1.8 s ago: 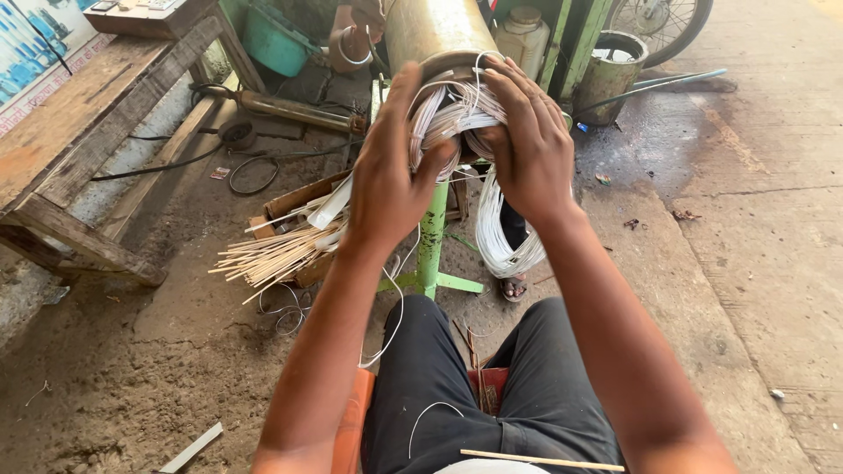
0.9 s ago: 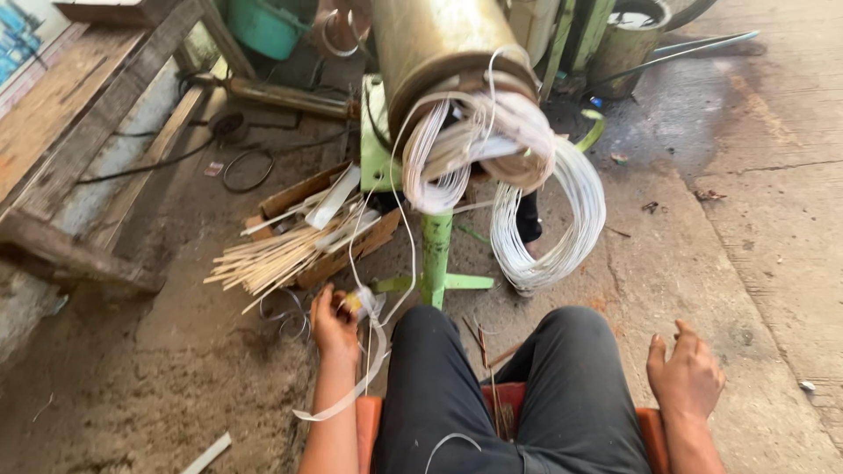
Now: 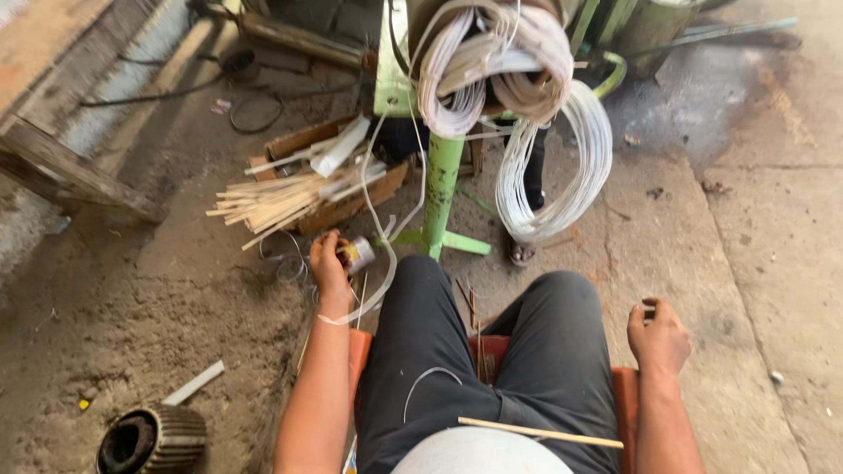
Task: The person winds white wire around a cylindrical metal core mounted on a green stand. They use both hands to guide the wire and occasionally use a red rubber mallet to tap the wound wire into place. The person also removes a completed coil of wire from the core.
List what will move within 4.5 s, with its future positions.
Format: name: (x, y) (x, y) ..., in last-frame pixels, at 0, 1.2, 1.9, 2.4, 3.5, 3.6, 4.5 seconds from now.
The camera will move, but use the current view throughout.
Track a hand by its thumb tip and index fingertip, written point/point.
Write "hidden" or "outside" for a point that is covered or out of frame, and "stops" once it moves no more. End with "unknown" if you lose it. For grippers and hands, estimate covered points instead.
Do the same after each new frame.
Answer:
white wire coil: (556, 165) (542, 179) (591, 228) (527, 266) (448, 313) (457, 312) (558, 356)
left hand: (334, 235)/(336, 235) (397, 234)/(396, 234) (478, 303)/(480, 298) (431, 295)/(493, 278) (305, 321)/(363, 375) (321, 317)/(375, 375) (432, 343)/(475, 342)
right hand: (639, 308)/(648, 301) (556, 113)/(557, 85) (640, 165)/(624, 161) (665, 315)/(638, 314) (557, 407)/(549, 398) (574, 394)/(564, 381) (604, 344)/(594, 327)

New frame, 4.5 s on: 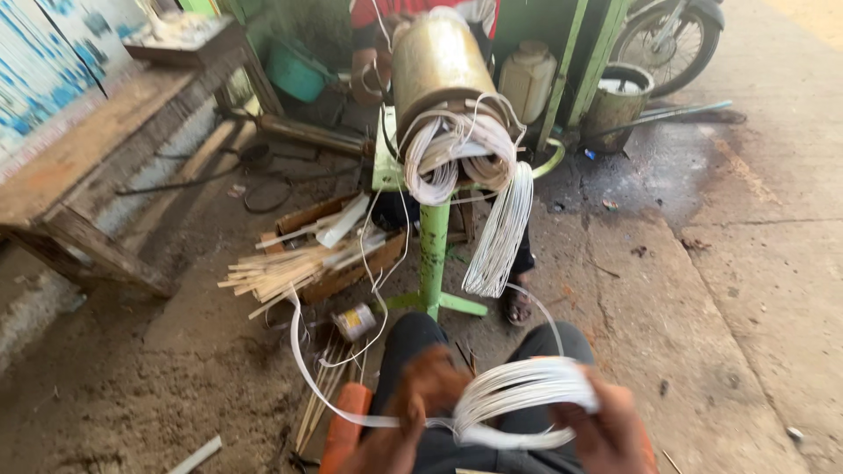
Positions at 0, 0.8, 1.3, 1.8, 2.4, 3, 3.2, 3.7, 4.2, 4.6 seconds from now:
white wire coil: (524, 402) (519, 448) (514, 424) (493, 380) (487, 398) (494, 356) (480, 352) (489, 357) (495, 364) (483, 366)
left hand: (399, 382)/(442, 384) outside/(489, 462) (469, 449)/(507, 418) (433, 378)/(456, 290) (412, 388)/(446, 329) (433, 320)/(471, 279) (408, 308)/(449, 275) (408, 322)/(439, 272) (415, 338)/(437, 287) (416, 336)/(443, 293)
right hand: (563, 387)/(554, 371) (565, 429)/(538, 373) (556, 370)/(555, 373) (572, 402)/(572, 368) (561, 446)/(583, 390) (523, 422)/(540, 346) (510, 418)/(517, 343) (482, 399)/(489, 391) (520, 430)/(532, 435) (501, 442)/(504, 420)

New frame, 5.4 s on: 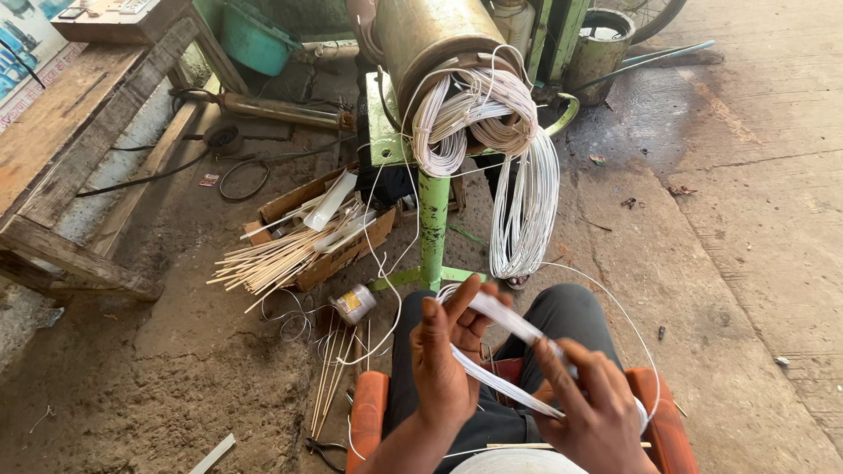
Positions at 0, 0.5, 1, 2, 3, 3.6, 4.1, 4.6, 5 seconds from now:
white wire coil: (527, 358) (527, 348) (526, 357) (521, 360) (503, 336) (507, 331) (521, 336) stops
left hand: (429, 311)/(477, 282) (476, 324)/(508, 274) (479, 338)/(513, 286) (477, 345)/(507, 297) (429, 300)/(466, 255) (441, 306)/(468, 260) (458, 314)/(489, 275) (461, 323)/(488, 286) (463, 325)/(489, 286)
right hand: (548, 394)/(542, 334) (544, 391)/(564, 328) (533, 403)/(560, 336) (533, 405)/(555, 340) (491, 190)/(475, 134) (454, 173)/(470, 145) (456, 176)/(479, 150) stops

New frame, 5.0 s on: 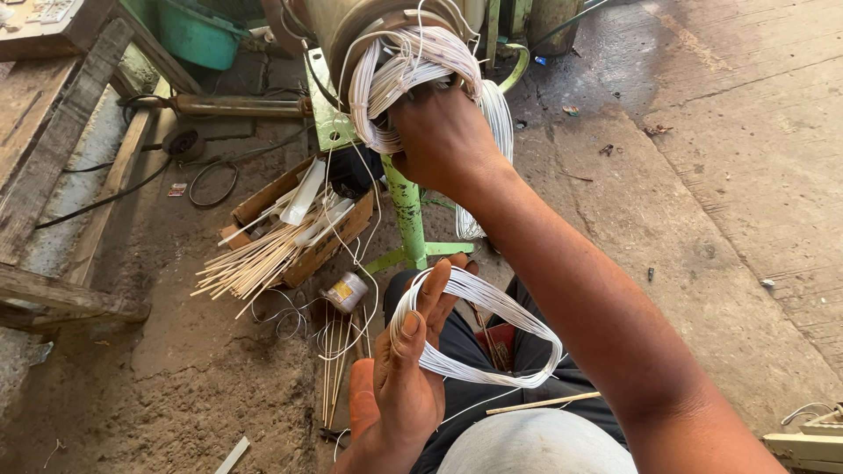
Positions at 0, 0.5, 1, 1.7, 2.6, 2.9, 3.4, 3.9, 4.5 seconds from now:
right hand: (400, 160)/(417, 125) (401, 160)/(420, 126) (401, 163)/(421, 132) (399, 161)/(423, 132) (399, 164)/(424, 142) (397, 162)/(422, 137) (399, 163)/(419, 134) (398, 160)/(417, 132) (395, 164)/(413, 131)

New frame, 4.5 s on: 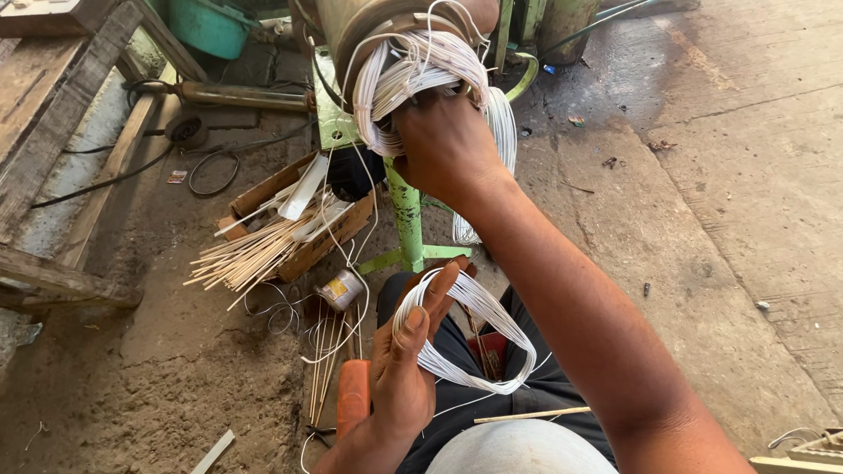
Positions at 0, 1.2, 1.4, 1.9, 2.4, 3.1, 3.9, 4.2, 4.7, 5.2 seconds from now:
right hand: (402, 163)/(422, 131) (397, 160)/(415, 121) (398, 159)/(412, 121) (398, 158)/(413, 114) (399, 164)/(422, 133) (405, 159)/(395, 101) (414, 163)/(409, 106) (411, 163)/(408, 105) (407, 162)/(404, 109) (408, 162)/(405, 102)

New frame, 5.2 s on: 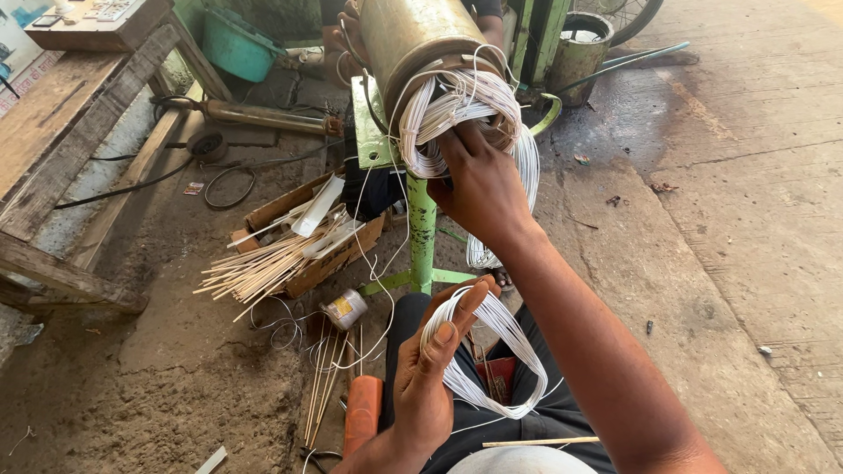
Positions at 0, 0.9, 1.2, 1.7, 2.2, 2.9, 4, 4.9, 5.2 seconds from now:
white wire coil: (485, 352) (486, 352) (486, 351) (488, 351) (494, 351) (495, 352) stops

